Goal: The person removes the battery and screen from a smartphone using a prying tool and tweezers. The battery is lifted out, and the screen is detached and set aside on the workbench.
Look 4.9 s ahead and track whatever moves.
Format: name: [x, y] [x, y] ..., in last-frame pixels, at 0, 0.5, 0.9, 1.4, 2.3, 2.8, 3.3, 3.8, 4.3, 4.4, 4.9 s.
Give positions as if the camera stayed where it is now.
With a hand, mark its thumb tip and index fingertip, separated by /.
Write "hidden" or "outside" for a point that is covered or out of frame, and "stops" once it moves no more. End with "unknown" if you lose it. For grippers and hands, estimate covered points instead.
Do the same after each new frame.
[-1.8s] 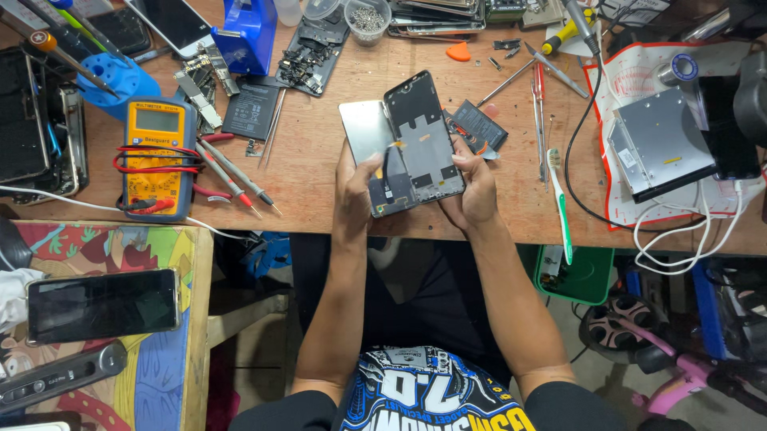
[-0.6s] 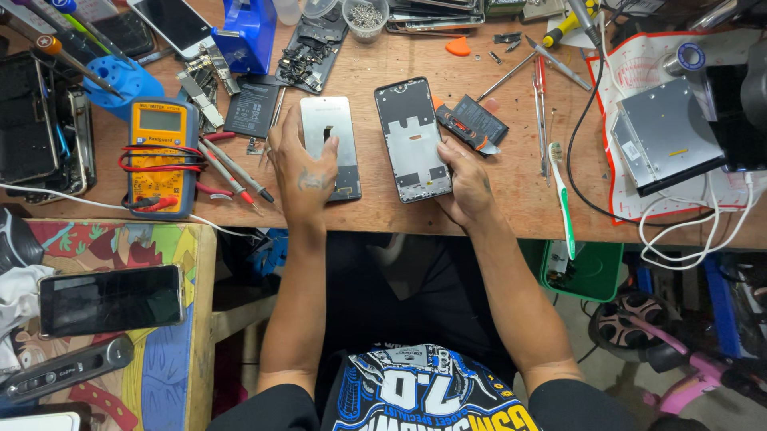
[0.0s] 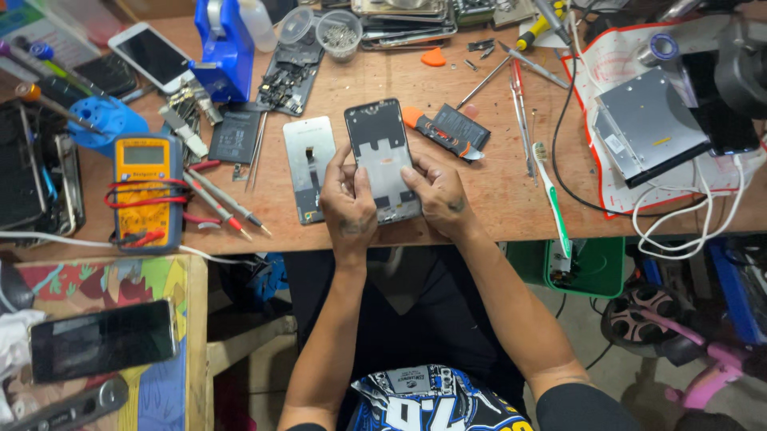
black and silver smartphone frame: [382, 162] [386, 162] [377, 164] [380, 167] [378, 178] [379, 175] [379, 175] [384, 177] [371, 183] [367, 180] [363, 181]
metal tweezers: [256, 151] [256, 151] [256, 151] [256, 151] [250, 154] [246, 167] [456, 161] [436, 180] [430, 186] [426, 187] [446, 212]
left hand: [362, 167]/[351, 140] [365, 166]/[364, 166] [356, 165]/[356, 168] [358, 165]/[359, 168] [254, 174]/[247, 173] [252, 171]/[247, 164] [391, 210]/[371, 184] [419, 228]/[362, 171] [375, 188]/[366, 174] [383, 193]/[364, 174] [372, 196]/[354, 174]
right hand: [403, 170]/[390, 157] [401, 169]/[404, 141] [400, 175]/[402, 152] [403, 178]/[406, 158] [404, 181]/[404, 162] [410, 173]/[412, 159] [439, 167]/[435, 167] [415, 181]/[415, 177] [409, 205]/[403, 177] [407, 203]/[400, 172] [432, 203]/[424, 181]

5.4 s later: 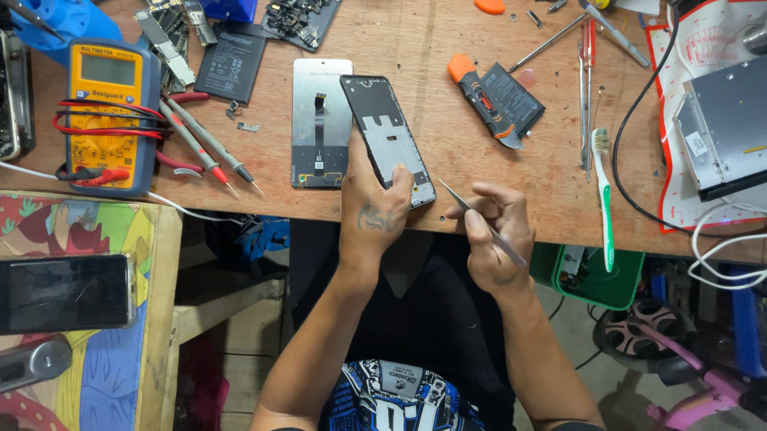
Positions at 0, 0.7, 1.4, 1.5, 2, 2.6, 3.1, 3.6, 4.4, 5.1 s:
metal tweezers: [483, 224] [468, 225] [462, 227] [461, 227] [459, 229] [454, 211] [444, 191] [440, 184] [437, 170] [435, 164]
left hand: [400, 164]/[363, 114] [398, 170]/[334, 111] [398, 169]/[333, 98] stops
right hand: [474, 208]/[475, 189] [451, 205]/[465, 212] [446, 206]/[463, 219] [446, 204]/[463, 217] [448, 207]/[462, 217] [439, 192]/[451, 198] [432, 176]/[443, 179] [429, 170]/[440, 173] [425, 156]/[435, 158] [424, 151]/[432, 152]

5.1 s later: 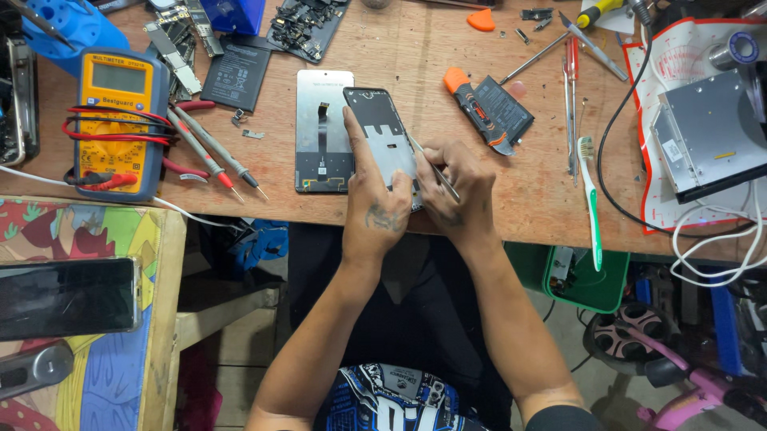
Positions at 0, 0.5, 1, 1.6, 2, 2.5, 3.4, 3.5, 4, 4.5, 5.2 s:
black and silver smartphone frame: [386, 148] [384, 148] [384, 148] [392, 152] [395, 161] stops
metal tweezers: [433, 166] [428, 154] [430, 155] [435, 165] [442, 181] [440, 154] [438, 171] [439, 172] [432, 163] [437, 174] [434, 151]
left hand: [398, 173]/[336, 106] [396, 170]/[335, 107] [396, 173]/[337, 108] [385, 133]/[351, 97] [384, 141]/[353, 80] [387, 143]/[352, 82] [383, 143]/[355, 89] [384, 142]/[354, 87] [384, 142]/[355, 86] [384, 142]/[350, 86] [385, 146]/[354, 91]
right hand: [421, 155]/[429, 155] [417, 144]/[424, 144] [418, 145]/[427, 145] [423, 157]/[430, 152] [433, 172]/[438, 163] [435, 150]/[442, 145] [429, 162]/[434, 156] [428, 162]/[435, 158] [426, 156]/[432, 152] [429, 167]/[433, 165] [425, 144]/[433, 145]

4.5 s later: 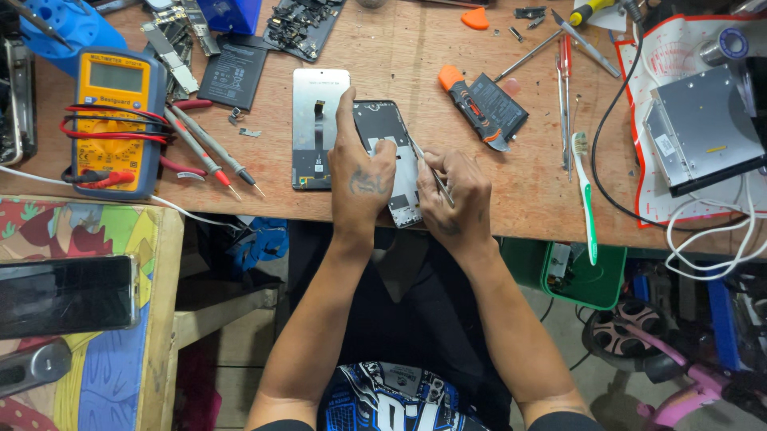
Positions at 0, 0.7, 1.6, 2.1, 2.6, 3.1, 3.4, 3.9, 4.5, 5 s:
black and silver smartphone frame: [389, 163] [393, 164] [401, 171] [401, 167] [401, 167] [400, 174] [403, 173] [411, 189] [393, 206] [375, 217]
metal tweezers: [433, 172] [429, 150] [477, 157] [507, 180] [550, 172] [462, 169] [467, 174] [491, 149] [459, 160] [466, 190]
left hand: [380, 142]/[346, 86] [381, 145]/[350, 91] [399, 153]/[356, 106] [450, 168]/[461, 155] [491, 162]/[467, 167] [399, 201]/[364, 159] [399, 189]/[372, 147] [387, 198]/[384, 160] [449, 211]/[395, 135] [425, 213]/[379, 159]
right hand: [425, 166]/[429, 164] [421, 143]/[429, 144] [468, 150]/[471, 150] [505, 177]/[499, 171] [556, 170]/[556, 169] [433, 181]/[440, 169] [436, 184]/[443, 168] [455, 154]/[464, 130] [434, 168]/[431, 149] [442, 187]/[449, 169]

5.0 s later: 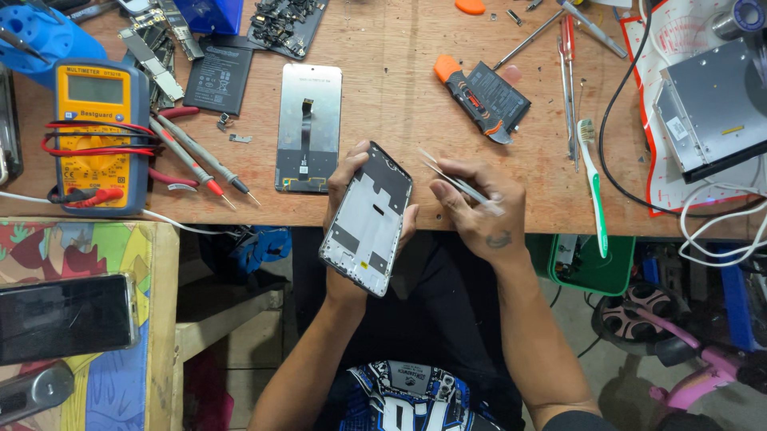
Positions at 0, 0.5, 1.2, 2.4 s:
black and silver smartphone frame: [367, 218] [383, 224] [396, 228] [401, 229]
metal tweezers: [461, 184] [468, 217] [455, 223] [438, 224]
left hand: [419, 212]/[367, 158] [421, 210]/[381, 172] [423, 213]/[395, 177] [420, 213]/[400, 179]
right hand: [436, 182]/[443, 163] [446, 200]/[462, 204] [437, 207]/[451, 209] [420, 208]/[434, 215]

